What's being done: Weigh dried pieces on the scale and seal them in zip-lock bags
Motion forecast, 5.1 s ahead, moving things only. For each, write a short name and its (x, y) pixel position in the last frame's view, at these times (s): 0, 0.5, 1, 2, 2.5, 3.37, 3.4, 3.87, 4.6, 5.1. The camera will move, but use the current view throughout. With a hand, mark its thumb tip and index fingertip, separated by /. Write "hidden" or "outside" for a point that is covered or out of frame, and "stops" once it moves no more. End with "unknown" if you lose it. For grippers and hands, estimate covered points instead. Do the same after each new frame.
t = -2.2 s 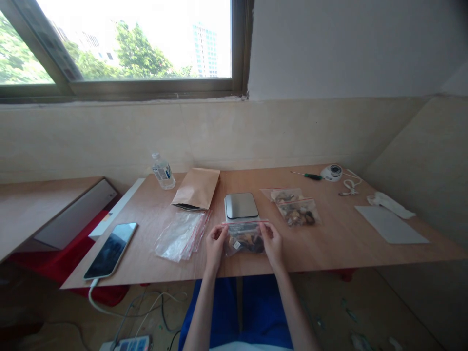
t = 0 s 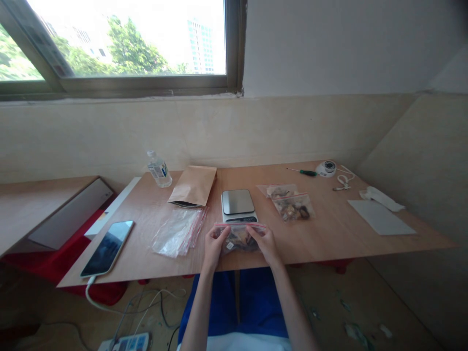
clear zip-lock bag filled with dried pieces: (239, 238) (239, 240) (237, 241) (237, 242) (238, 241) (265, 228) (272, 225) (301, 217) (295, 211) (295, 211)
left hand: (229, 229)/(230, 230) (228, 230)/(229, 229) (232, 231)/(233, 229) (234, 230)/(235, 230) (234, 231)/(235, 229) (219, 215)/(231, 224) (217, 214)/(228, 222) (177, 208)/(184, 193) (189, 187)/(192, 184) (196, 201)/(199, 197)
right hand: (248, 227)/(247, 225) (248, 229)/(246, 228) (243, 230)/(241, 231) (242, 229)/(242, 230) (241, 230)/(239, 230) (275, 212)/(271, 214) (281, 210)/(277, 212) (311, 205)/(333, 199) (232, 207)/(222, 197) (204, 203)/(200, 200)

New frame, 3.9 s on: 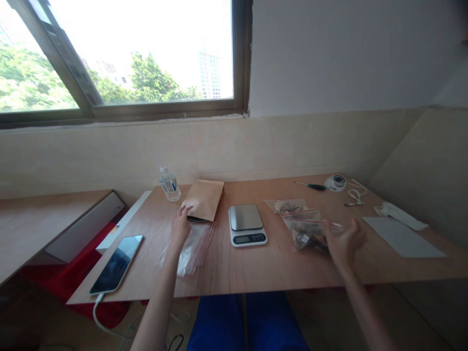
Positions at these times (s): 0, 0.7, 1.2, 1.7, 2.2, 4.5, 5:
clear zip-lock bag filled with dried pieces: (313, 236) (305, 229) stops
brown kraft paper pouch: (203, 200) (205, 197) (210, 205) (213, 209) stops
left hand: (185, 222)/(193, 207) (198, 202)/(201, 199) (205, 216)/(208, 212) (210, 220)/(213, 216) (207, 217)/(209, 212) (201, 226)/(205, 222) (203, 225)/(207, 222)
right hand: (322, 222)/(346, 216) (240, 223)/(230, 213) (211, 218)/(208, 215) (209, 220)/(204, 217) (211, 221)/(205, 217) (207, 222)/(194, 217) (215, 231)/(209, 226)

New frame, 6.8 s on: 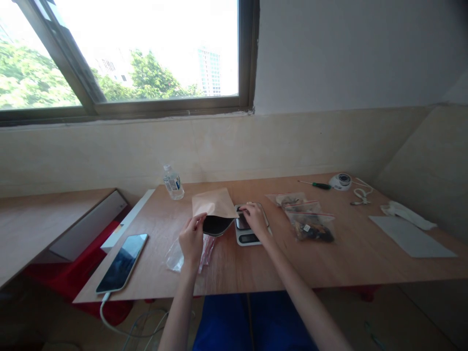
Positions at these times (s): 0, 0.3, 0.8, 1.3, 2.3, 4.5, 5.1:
right hand: (244, 210)/(239, 210) (241, 223)/(236, 223) unknown

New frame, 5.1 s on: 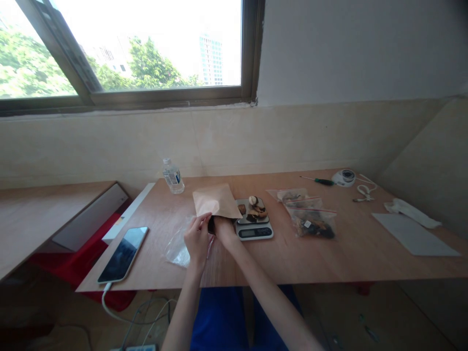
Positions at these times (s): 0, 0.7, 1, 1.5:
small dark dried pieces: hidden hidden (218, 227) (241, 220)
left hand: (208, 218)/(210, 214) (207, 217)/(210, 214) (208, 218)/(211, 215) (195, 213)/(197, 209)
right hand: (216, 217)/(210, 211) (217, 225)/(210, 222) (218, 227)/(211, 226) (241, 224)/(237, 224)

